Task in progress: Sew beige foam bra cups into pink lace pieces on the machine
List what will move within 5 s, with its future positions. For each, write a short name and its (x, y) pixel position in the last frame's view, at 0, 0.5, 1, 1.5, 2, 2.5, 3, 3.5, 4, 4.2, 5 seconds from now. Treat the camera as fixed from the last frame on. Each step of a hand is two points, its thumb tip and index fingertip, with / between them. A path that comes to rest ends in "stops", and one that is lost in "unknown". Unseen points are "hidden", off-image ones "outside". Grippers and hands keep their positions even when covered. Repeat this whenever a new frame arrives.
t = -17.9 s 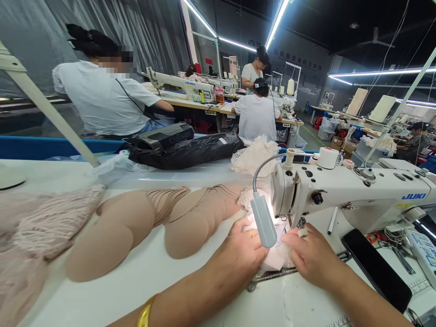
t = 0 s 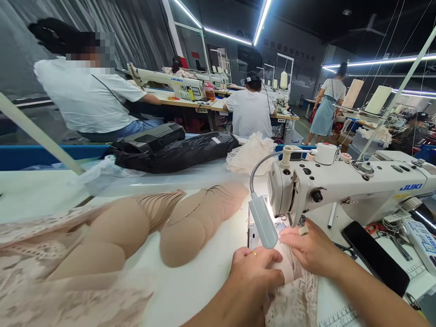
pink lace piece: (294, 295) (281, 285) (272, 281) (269, 267) (268, 268) (272, 250) (282, 250) (273, 256) stops
beige foam bra cup: (283, 268) (278, 261) (273, 259) (268, 249) (267, 249) (270, 248) (277, 249) (273, 253) stops
right hand: (294, 241)/(285, 252) (294, 241)/(282, 250) (297, 249)/(300, 265) (301, 235)/(284, 237) (290, 251)/(279, 243) (295, 236)/(291, 244) (305, 229)/(308, 242) (286, 243)/(282, 248) (288, 240)/(293, 253) (291, 235)/(292, 247) (294, 231)/(288, 235)

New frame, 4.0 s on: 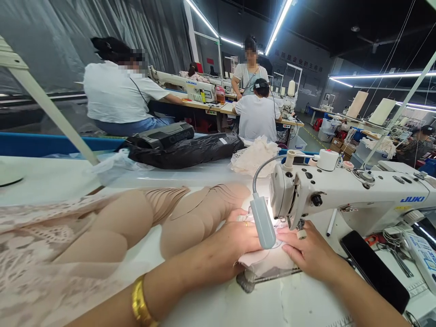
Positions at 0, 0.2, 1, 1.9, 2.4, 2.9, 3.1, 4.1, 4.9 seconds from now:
pink lace piece: (269, 258) (270, 257) (269, 257) (246, 225) (249, 211) stops
pink lace piece: (65, 289) (65, 289) (65, 289) (65, 289) (65, 289) (65, 289) outside hidden outside
beige foam bra cup: (269, 254) (269, 254) (268, 254) (252, 233) (251, 217) stops
beige foam bra cup: (89, 251) (89, 251) (89, 251) (89, 251) (89, 251) (89, 251) (89, 251) (89, 251) (67, 276)
left hand: (246, 258)/(261, 260) (249, 256)/(258, 260) (248, 260)/(258, 262) (263, 279)/(258, 290) (262, 245)/(261, 253) outside/(220, 293) outside (197, 318)/outside (93, 263)/(105, 233)
right hand: (285, 246)/(290, 259) (289, 241)/(289, 253) (293, 237)/(286, 240) (285, 265)/(282, 275) (285, 248)/(280, 252) (290, 248)/(280, 248) (284, 259)/(276, 265) outside/(240, 310) (242, 274)/(252, 263)

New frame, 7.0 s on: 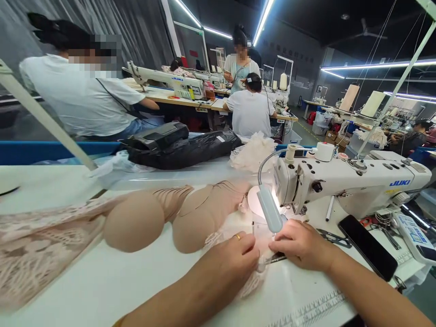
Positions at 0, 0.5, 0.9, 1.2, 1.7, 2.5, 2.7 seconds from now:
pink lace piece: (245, 259) (241, 256) (241, 256) (237, 241) (253, 235) stops
beige foam bra cup: (258, 247) (258, 248) (259, 248) (261, 245) (269, 239) stops
left hand: (244, 256)/(247, 269) (254, 253)/(260, 259) (256, 252)/(265, 256) (261, 247)/(263, 257) (269, 232)/(278, 235) (270, 230)/(278, 234) (267, 225)/(272, 229)
right hand: (282, 243)/(272, 250) (281, 259)/(271, 269) (283, 253)/(273, 259) (286, 245)/(275, 248) (288, 235)/(281, 239) stops

